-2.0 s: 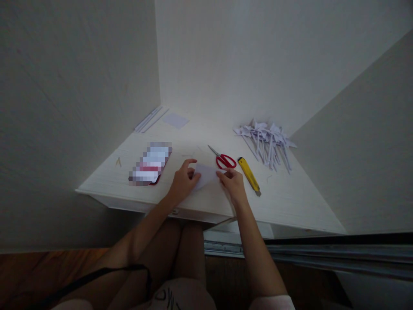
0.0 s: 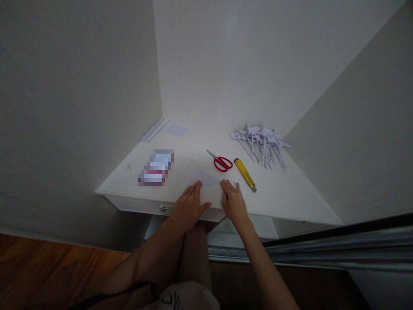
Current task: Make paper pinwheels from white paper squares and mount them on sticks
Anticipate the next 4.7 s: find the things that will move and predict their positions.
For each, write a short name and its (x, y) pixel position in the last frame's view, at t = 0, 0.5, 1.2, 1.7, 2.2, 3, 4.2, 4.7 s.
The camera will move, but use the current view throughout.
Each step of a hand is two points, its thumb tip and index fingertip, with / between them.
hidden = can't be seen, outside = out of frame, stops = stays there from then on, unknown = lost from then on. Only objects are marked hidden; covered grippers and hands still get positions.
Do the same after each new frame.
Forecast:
white paper square: (204, 179) (202, 182) (206, 185) (210, 187) (213, 176) (205, 174) (206, 170) (206, 170)
left hand: (208, 202)/(199, 184) (206, 198)/(208, 189) (198, 199)/(194, 185) (204, 194)/(207, 191) (204, 179)/(206, 180) (202, 166)/(204, 162) (201, 169)/(201, 170) (201, 170)/(202, 170)
right hand: (224, 194)/(218, 182) (208, 197)/(205, 182) (218, 202)/(224, 187) (217, 200)/(214, 189) (234, 173)/(222, 174) (211, 169)/(205, 165) (210, 167)/(208, 166) (210, 168)/(209, 166)

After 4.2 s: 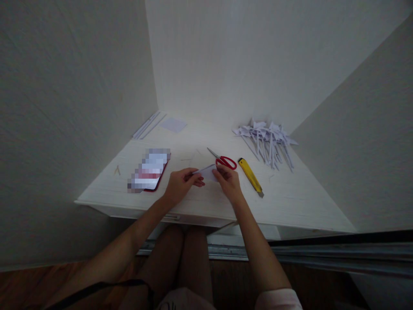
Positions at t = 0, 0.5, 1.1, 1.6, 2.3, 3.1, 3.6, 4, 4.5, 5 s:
white paper square: (207, 174) (208, 175) (208, 175) (209, 179) (209, 179) (204, 180) (204, 184) (204, 189) (216, 187) (213, 182)
left hand: (202, 174)/(201, 173) (202, 175)/(203, 173) (202, 176)/(203, 174) (202, 179)/(204, 178) (200, 180)/(202, 182) (198, 179)/(196, 182) (197, 182)/(194, 185) (195, 185)/(194, 188) (198, 188)/(198, 194) (210, 189)/(206, 201)
right hand: (212, 171)/(209, 169) (212, 171)/(211, 168) (211, 173)/(212, 168) (214, 175)/(212, 170) (220, 175)/(218, 165) (205, 179)/(203, 180) (207, 193)/(206, 199) (213, 204)/(207, 203) (211, 189)/(206, 186) (211, 180)/(206, 179)

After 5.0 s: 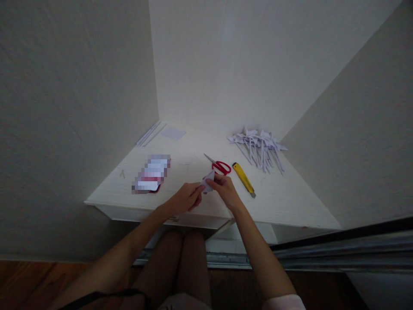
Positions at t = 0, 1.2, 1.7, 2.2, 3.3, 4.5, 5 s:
white paper square: (208, 182) (202, 185) (205, 187) (203, 188) (202, 188) (201, 191) (197, 193)
left hand: (206, 188)/(203, 199) (195, 180)/(197, 181) (201, 187)/(207, 184) (200, 189)/(207, 185) (196, 194)/(207, 184) (197, 192)/(206, 184) (193, 191)/(206, 185)
right hand: (207, 179)/(203, 180) (207, 183)/(206, 187) (207, 184)/(206, 185) (210, 190)/(205, 187) (205, 180)/(202, 175) (200, 204)/(201, 191) (190, 212)/(187, 197)

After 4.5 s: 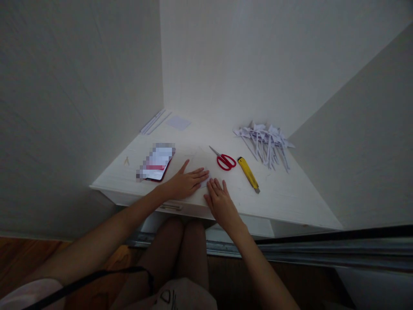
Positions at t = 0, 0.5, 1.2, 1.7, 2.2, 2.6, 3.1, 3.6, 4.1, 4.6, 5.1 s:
white paper square: (205, 183) (202, 186) (206, 174) (214, 156) (215, 154) (214, 155) (217, 156) (220, 155) (218, 149) (212, 148) (211, 147)
left hand: (201, 184)/(211, 176) (197, 183)/(210, 178) (207, 174)/(205, 178) (207, 148)/(207, 151) (220, 159)/(220, 147) (220, 160)/(220, 148) (213, 151)/(217, 147) (219, 163)/(217, 141) (210, 152)/(214, 150) (201, 145)/(199, 139) (206, 151)/(207, 140)
right hand: (204, 196)/(205, 183) (194, 203)/(192, 189) (216, 179)/(218, 170) (219, 160)/(215, 160) (218, 151)/(217, 155) (218, 155)/(216, 153) (221, 155)/(218, 155) (225, 151)/(225, 149) (222, 153)/(222, 148) (220, 152)/(220, 152) (229, 155)/(229, 151)

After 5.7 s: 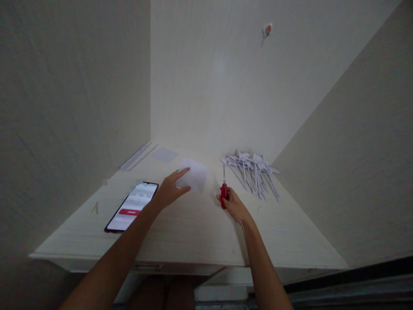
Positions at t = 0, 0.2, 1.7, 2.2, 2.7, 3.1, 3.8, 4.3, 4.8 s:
white paper square: (192, 176) (195, 173) (202, 169) (202, 168) (201, 169) (201, 168) (200, 167) stops
red-handled scissors: (224, 189) (227, 201) (198, 201) (197, 199) (198, 200) (197, 200) stops
left hand: (190, 187)/(189, 168) (193, 183)/(192, 165) (196, 180)/(202, 161) (196, 179)/(201, 161) (195, 179)/(201, 161) (195, 179)/(200, 161) (194, 178)/(200, 160) stops
right hand: (217, 195)/(218, 193) (222, 211)/(221, 200) (212, 214)/(196, 209) (215, 210)/(198, 211) (211, 207)/(200, 212) (206, 202)/(199, 213) (204, 200)/(197, 211) stops

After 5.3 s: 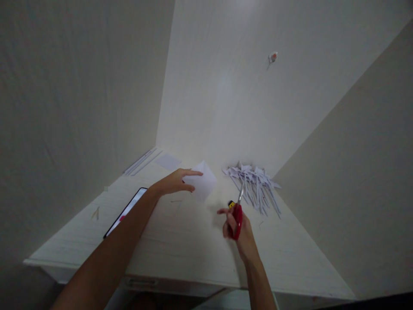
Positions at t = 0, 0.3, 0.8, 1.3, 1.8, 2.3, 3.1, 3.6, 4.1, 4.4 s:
white paper square: (201, 181) (202, 194) (209, 183) (217, 183) (208, 174) (203, 168) (206, 170) (206, 172) (209, 171) (210, 170)
red-handled scissors: (238, 209) (226, 189) (233, 197) (233, 199) (218, 203) (215, 215) (207, 212) (207, 207) stops
left hand: (196, 189)/(203, 175) (194, 199)/(206, 190) (198, 174)/(193, 158) (212, 187)/(211, 196) (198, 174)/(197, 177) (197, 170)/(195, 176) (198, 171)/(197, 178) (200, 173)/(198, 180) stops
right hand: (225, 211)/(227, 214) (215, 193)/(223, 191) (221, 194)/(228, 197) (223, 194)/(229, 198) (208, 206)/(210, 201) (208, 214)/(206, 214) (215, 207)/(194, 215) (215, 202)/(193, 211) (216, 202)/(193, 212) (216, 200)/(197, 213)

